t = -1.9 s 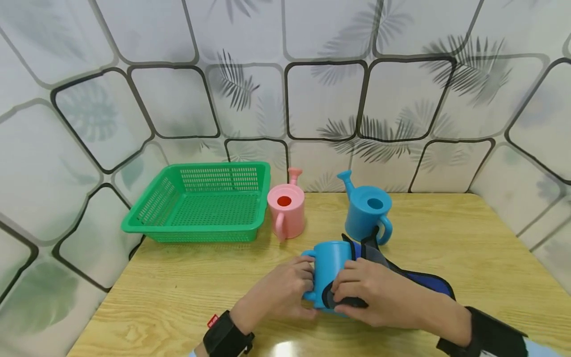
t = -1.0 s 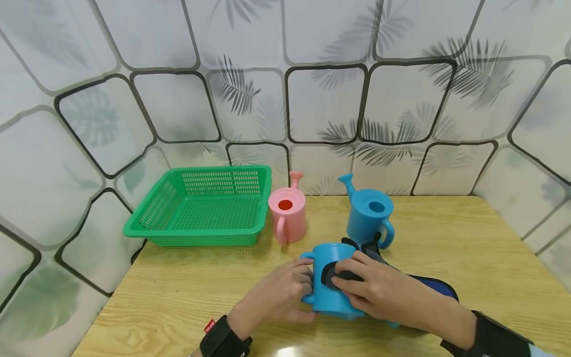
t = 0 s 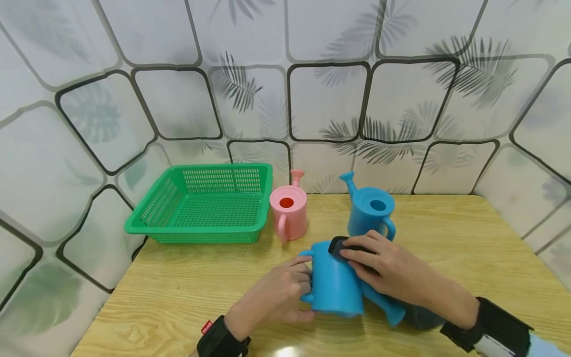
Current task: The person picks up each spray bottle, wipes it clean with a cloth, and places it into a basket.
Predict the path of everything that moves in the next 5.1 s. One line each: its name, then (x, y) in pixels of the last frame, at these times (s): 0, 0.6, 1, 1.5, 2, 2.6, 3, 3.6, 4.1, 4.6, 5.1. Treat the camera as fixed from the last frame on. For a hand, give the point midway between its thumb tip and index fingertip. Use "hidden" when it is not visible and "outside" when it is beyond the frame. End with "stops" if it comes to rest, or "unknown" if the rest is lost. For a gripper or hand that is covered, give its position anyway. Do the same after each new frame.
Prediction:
blue watering can: (336, 279) (328, 273) (328, 271) (330, 275) (338, 286) (337, 286) (333, 279) (332, 275) (331, 274) (334, 276) (337, 273)
dark gray and blue cloth: (414, 312) (395, 274) (395, 273) (399, 273) (401, 302) (399, 297) (375, 265) (402, 281) (402, 281) (381, 272) (400, 291)
right hand: (345, 262) (342, 316) (345, 317) (348, 306) (362, 268) (366, 261) (360, 290) (351, 326) (351, 325) (362, 282) (372, 256)

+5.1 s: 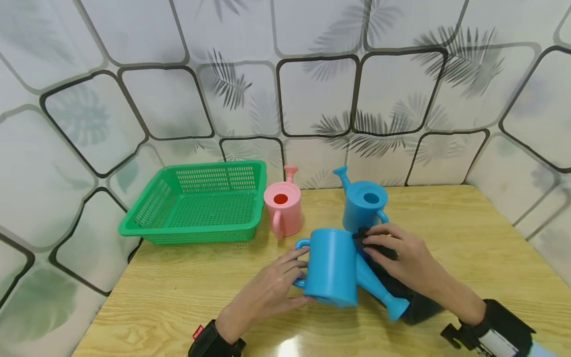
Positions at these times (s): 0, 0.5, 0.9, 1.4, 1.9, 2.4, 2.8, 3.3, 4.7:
blue watering can: (332, 267) (332, 266) (328, 265) (324, 262) (313, 257) (311, 257) (316, 262) (324, 275) (204, 198)
dark gray and blue cloth: (393, 282) (396, 286) (374, 277) (364, 258) (371, 263) (374, 263) (377, 262) (369, 265) (385, 277)
left hand: (308, 291) (309, 291) (306, 287) (301, 284) (291, 278) (288, 279) (292, 283) (296, 291) (195, 222)
right hand: (365, 248) (361, 251) (357, 279) (360, 275) (366, 292) (368, 301) (361, 301) (368, 284) (396, 282)

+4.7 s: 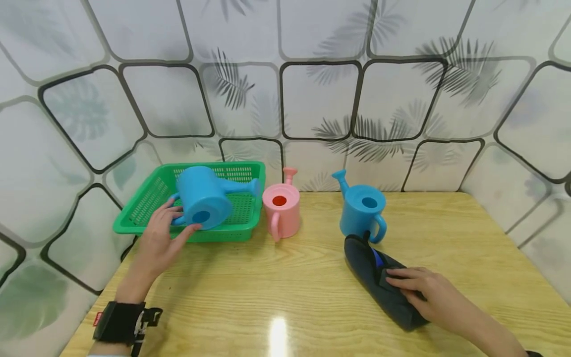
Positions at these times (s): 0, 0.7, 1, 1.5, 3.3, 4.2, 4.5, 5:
blue watering can: (204, 197) (178, 195) (165, 194) (161, 201) (170, 203) stops
pink watering can: (282, 209) (282, 209) (282, 209) (282, 209) (283, 216) (320, 276) (319, 273) (317, 266)
dark gray and blue cloth: (382, 282) (382, 282) (382, 282) (382, 282) hidden (397, 257) (394, 257) (389, 272)
left hand: (193, 221) (154, 202) (146, 204) (145, 214) (279, 224) (291, 253) (291, 252) (285, 249)

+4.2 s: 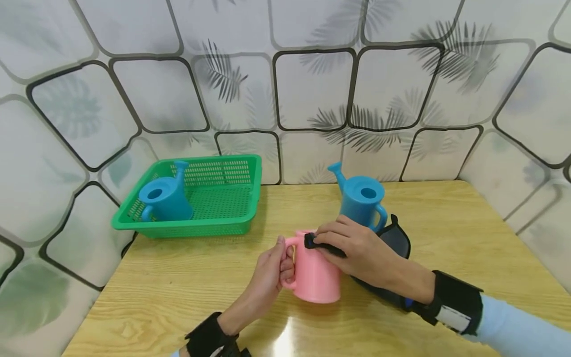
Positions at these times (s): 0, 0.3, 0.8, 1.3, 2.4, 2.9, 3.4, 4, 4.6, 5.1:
pink watering can: (317, 268) (315, 265) (314, 258) (314, 259) (316, 273) (313, 271) (309, 262) (306, 260) (309, 272) (309, 273)
dark gray and blue cloth: (393, 248) (390, 248) (385, 262) (385, 262) (396, 247) (393, 250) (386, 262) (384, 263) (389, 258) (393, 252)
left hand: (288, 246) (288, 245) (282, 242) (283, 243) (287, 252) (285, 251) (278, 245) (275, 245) (280, 252) (281, 253)
right hand: (317, 250) (315, 270) (309, 303) (308, 299) (319, 252) (318, 259) (310, 293) (308, 306) (313, 281) (319, 262)

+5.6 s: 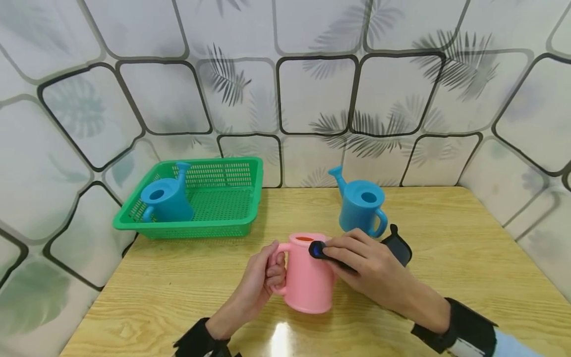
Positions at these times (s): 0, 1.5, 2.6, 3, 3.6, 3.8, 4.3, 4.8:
pink watering can: (310, 273) (310, 269) (308, 269) (302, 260) (299, 257) (299, 257) (306, 264) (308, 268)
dark gray and blue cloth: (395, 251) (394, 259) (394, 257) (390, 267) (388, 268) (389, 268) (392, 265) (397, 262)
left hand: (279, 252) (277, 247) (274, 249) (266, 245) unknown
right hand: (324, 260) (320, 276) (327, 262) (317, 288) (317, 297) (318, 292) (324, 272) (330, 254)

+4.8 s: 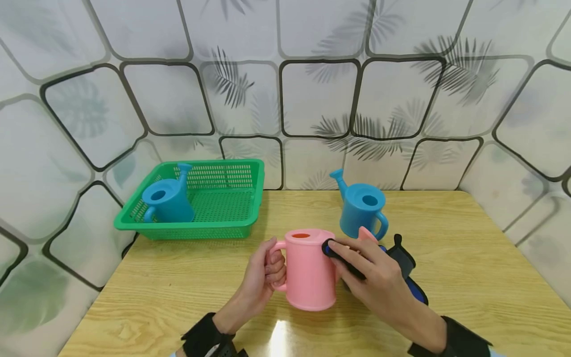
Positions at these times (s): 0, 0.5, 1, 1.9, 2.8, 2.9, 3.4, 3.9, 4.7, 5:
pink watering can: (310, 270) (310, 271) (304, 262) (293, 253) (305, 265) stops
dark gray and blue cloth: (399, 264) (399, 264) (395, 269) (391, 273) (398, 270) (399, 270) (367, 277) (361, 279) (392, 262) (393, 260)
left hand: (273, 251) (273, 253) (265, 247) (256, 245) (266, 251) stops
right hand: (332, 255) (331, 255) (325, 272) (322, 280) (330, 265) (332, 261) (357, 238) (349, 248) (338, 262) (340, 258)

